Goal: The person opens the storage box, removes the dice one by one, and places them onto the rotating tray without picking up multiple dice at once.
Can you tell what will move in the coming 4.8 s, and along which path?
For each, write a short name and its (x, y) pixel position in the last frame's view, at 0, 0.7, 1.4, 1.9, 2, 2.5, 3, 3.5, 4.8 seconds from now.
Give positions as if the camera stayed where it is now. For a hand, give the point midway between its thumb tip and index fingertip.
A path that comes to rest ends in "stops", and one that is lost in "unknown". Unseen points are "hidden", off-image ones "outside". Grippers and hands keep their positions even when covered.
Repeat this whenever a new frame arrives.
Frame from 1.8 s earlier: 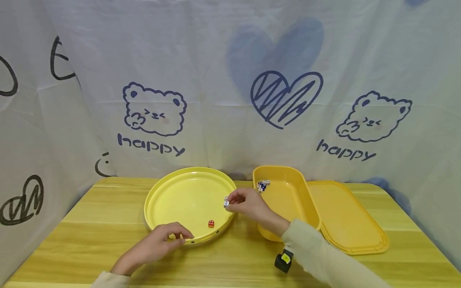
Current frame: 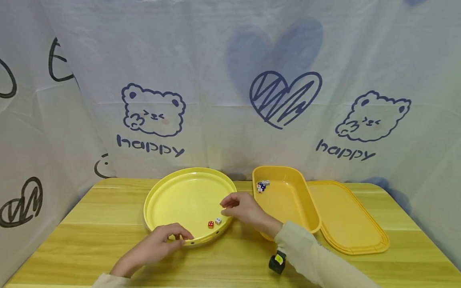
white die: (267, 182) (267, 182) (267, 182) (267, 182) (267, 182) (267, 182) (267, 182) (266, 181) (262, 159)
right hand: (221, 205) (231, 190) (252, 168) (261, 163) (262, 164) (266, 172) (263, 179) (264, 181) (260, 159)

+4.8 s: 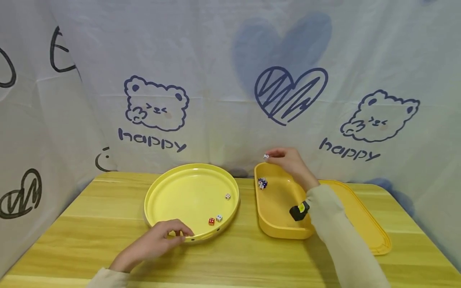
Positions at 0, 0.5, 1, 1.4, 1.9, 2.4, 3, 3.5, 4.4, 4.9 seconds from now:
white die: (266, 157) (256, 164) (243, 182) (235, 193) (229, 199) (226, 203) (224, 215) stops
right hand: (263, 156) (252, 164) (240, 181) (232, 192) (226, 199) (224, 201) (225, 200) (226, 197) (249, 164) (265, 165)

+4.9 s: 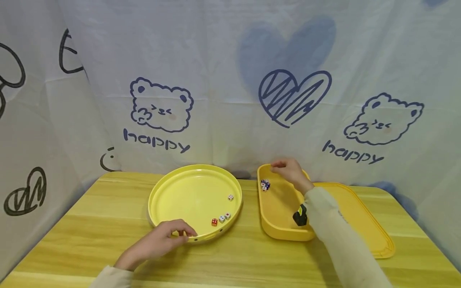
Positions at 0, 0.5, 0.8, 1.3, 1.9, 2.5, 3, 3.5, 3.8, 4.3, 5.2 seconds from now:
blue die: (267, 186) (267, 186) (267, 186) (267, 186) (267, 184) (266, 183) (266, 181) (270, 167) (269, 162) (265, 169) (234, 203)
right hand: (268, 166) (271, 171) (270, 176) (266, 181) (265, 183) (265, 182) (264, 180) (266, 168) (266, 164) (261, 170) (232, 204)

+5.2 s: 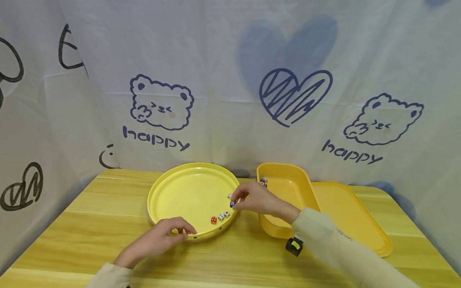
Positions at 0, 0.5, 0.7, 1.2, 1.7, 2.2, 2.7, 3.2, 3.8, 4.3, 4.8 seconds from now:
blue die: (233, 203) (224, 209) (222, 210) (209, 225) stops
right hand: (231, 202) (222, 208) (221, 208) (219, 209) (221, 207) (235, 174) (256, 160) (263, 168) (264, 180) stops

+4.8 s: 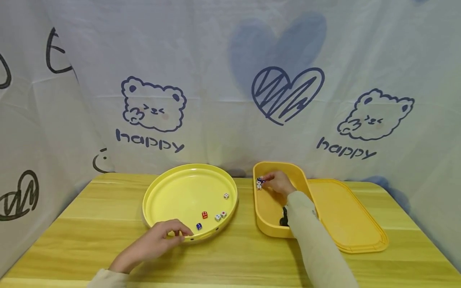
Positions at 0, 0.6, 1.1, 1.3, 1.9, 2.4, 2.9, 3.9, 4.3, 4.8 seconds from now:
blue die: (262, 182) (264, 175) (261, 161) (256, 161) (248, 179) (241, 191) (228, 206) (219, 215) (214, 217) (209, 219)
right hand: (259, 182) (260, 175) (257, 161) (253, 161) (244, 178) (237, 189) (225, 203) (216, 211) stops

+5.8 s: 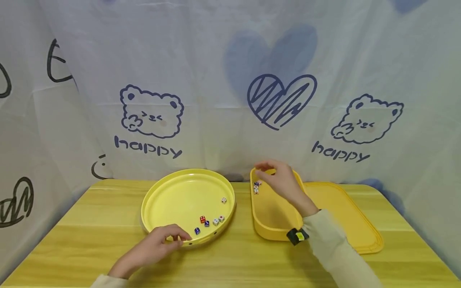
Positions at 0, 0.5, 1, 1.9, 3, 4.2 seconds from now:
white die: (259, 183) (259, 183) (259, 183) (259, 183) (262, 181) (256, 162)
right hand: (252, 169) (258, 160) (260, 167) (256, 182) (259, 180) (254, 162)

